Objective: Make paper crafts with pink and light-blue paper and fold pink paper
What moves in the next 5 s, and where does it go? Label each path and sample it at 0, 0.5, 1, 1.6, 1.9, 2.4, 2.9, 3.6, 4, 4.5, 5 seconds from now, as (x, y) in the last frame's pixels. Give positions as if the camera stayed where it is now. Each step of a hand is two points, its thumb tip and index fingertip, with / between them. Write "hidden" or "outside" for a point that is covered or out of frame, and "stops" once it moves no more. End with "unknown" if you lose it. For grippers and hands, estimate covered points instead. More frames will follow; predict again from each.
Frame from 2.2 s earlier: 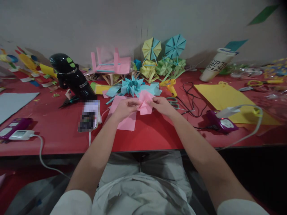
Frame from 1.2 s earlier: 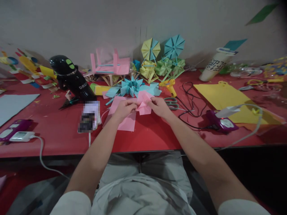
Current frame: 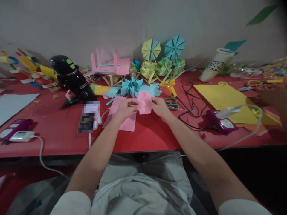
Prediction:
folded pink origami paper: (144, 105) (144, 104) (143, 104) (143, 103) (142, 103) (142, 100) (142, 102) (141, 107) (141, 107) (139, 101) (140, 98)
left hand: (141, 107)/(139, 104) (143, 106)/(140, 104) (142, 105)/(139, 103) (143, 107)/(138, 100) (141, 104)/(138, 102) (139, 105)/(137, 105) (137, 104)/(139, 104) (142, 106)/(143, 103) (143, 106)/(142, 103) (136, 103)/(135, 99) (136, 103)/(131, 95)
right hand: (145, 99)/(153, 105) (145, 99)/(153, 106) (144, 99)/(153, 105) (142, 103)/(146, 107) (142, 101)/(146, 106) (147, 98)/(146, 101) (143, 102)/(148, 106) (143, 104)/(144, 107) (142, 104)/(144, 107) (141, 107)/(137, 105) (141, 102)/(144, 100)

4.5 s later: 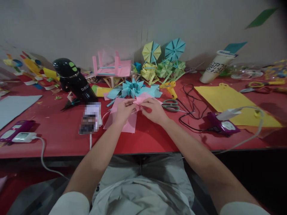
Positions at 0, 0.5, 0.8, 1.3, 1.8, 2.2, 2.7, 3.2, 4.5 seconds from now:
folded pink origami paper: (139, 102) (140, 99) (140, 103) (138, 105) (142, 104) (142, 104) (140, 109) (139, 108) (141, 105)
left hand: (137, 105)/(136, 100) (136, 105)/(131, 97) (138, 107)/(140, 100) (137, 103)/(135, 102) (141, 105)/(139, 100) (138, 101)/(139, 102) (137, 102)/(137, 103) (138, 99)/(136, 103) (144, 108)/(142, 104)
right hand: (141, 109)/(137, 106) (142, 103)/(145, 101) (144, 106)/(144, 106) (147, 103)/(147, 106) unknown

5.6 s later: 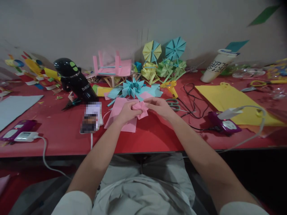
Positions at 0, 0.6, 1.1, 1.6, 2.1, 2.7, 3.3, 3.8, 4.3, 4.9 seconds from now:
folded pink origami paper: (141, 109) (143, 104) (143, 104) (142, 104) (141, 108) (141, 113) (141, 111) (141, 110) (140, 106) (142, 110)
left hand: (142, 111)/(142, 108) (144, 109)/(141, 105) (143, 109)/(140, 107) (143, 109)/(141, 105) (144, 109)/(143, 105) (142, 106)/(141, 106) (143, 106)/(140, 107) (141, 105)/(140, 105) (137, 104)/(136, 105) (142, 110)/(142, 103)
right hand: (144, 105)/(143, 103) (147, 101)/(150, 102) (147, 101)/(149, 103) (144, 105)/(148, 109) (143, 107)/(148, 110) (142, 110)/(148, 113) (144, 106)/(147, 110) (144, 105)/(147, 109) (142, 109)/(143, 107) (144, 107)/(141, 102)

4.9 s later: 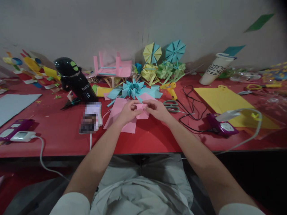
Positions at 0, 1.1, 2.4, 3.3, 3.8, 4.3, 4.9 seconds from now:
right hand: (144, 108)/(141, 103) (143, 107)/(143, 106) (144, 106)/(143, 102) (146, 103)/(145, 101) (144, 105)/(147, 110) (145, 107)/(147, 103) (143, 108)/(146, 104)

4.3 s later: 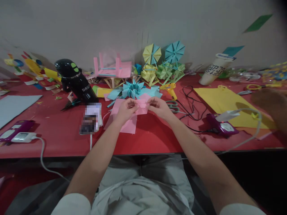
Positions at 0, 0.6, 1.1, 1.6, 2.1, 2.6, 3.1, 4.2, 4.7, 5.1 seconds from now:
folded pink origami paper: (142, 106) (142, 108) (142, 108) (142, 108) (142, 109) (141, 109) (141, 109) (142, 112) stops
left hand: (141, 107)/(137, 105) (142, 107)/(137, 104) (141, 106)/(135, 103) (142, 108)/(135, 103) (142, 109)/(135, 103) (139, 108)/(134, 102) (139, 107)/(137, 103) (137, 116)/(142, 115) (141, 114)/(142, 116) (139, 113)/(141, 113)
right hand: (145, 107)/(147, 104) (143, 108)/(146, 105) (144, 106)/(147, 104) (142, 107)/(149, 110) (142, 108)/(150, 110) (148, 101)/(148, 107) (143, 108)/(146, 110) (147, 115)/(144, 116) (143, 114)/(144, 117) (145, 113)/(143, 113)

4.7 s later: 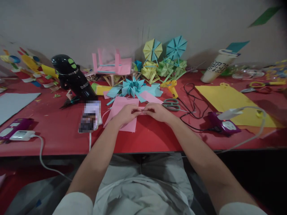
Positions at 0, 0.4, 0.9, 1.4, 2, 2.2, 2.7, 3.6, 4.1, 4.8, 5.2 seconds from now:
folded pink origami paper: (141, 110) (142, 111) (142, 111) (142, 110) (142, 111) (141, 110) (142, 106) (143, 106) (143, 106) (143, 103) (145, 106)
left hand: (141, 113)/(142, 115) (139, 112)/(141, 111) (140, 112)/(141, 113) (138, 112)/(141, 113) (140, 114)/(142, 113) (140, 112)/(142, 112) (143, 106)/(144, 105) (138, 106)/(139, 108) (138, 105)/(140, 107) (138, 103)/(139, 103) (143, 106)/(144, 105)
right hand: (143, 112)/(144, 115) (145, 111)/(143, 111) (144, 113)/(145, 112) (146, 113)/(141, 114) (145, 112)/(141, 113) (144, 110)/(141, 110) (145, 105)/(144, 106) (146, 105)/(141, 106) (143, 106)/(141, 106) (145, 102)/(146, 102) (143, 104)/(145, 107)

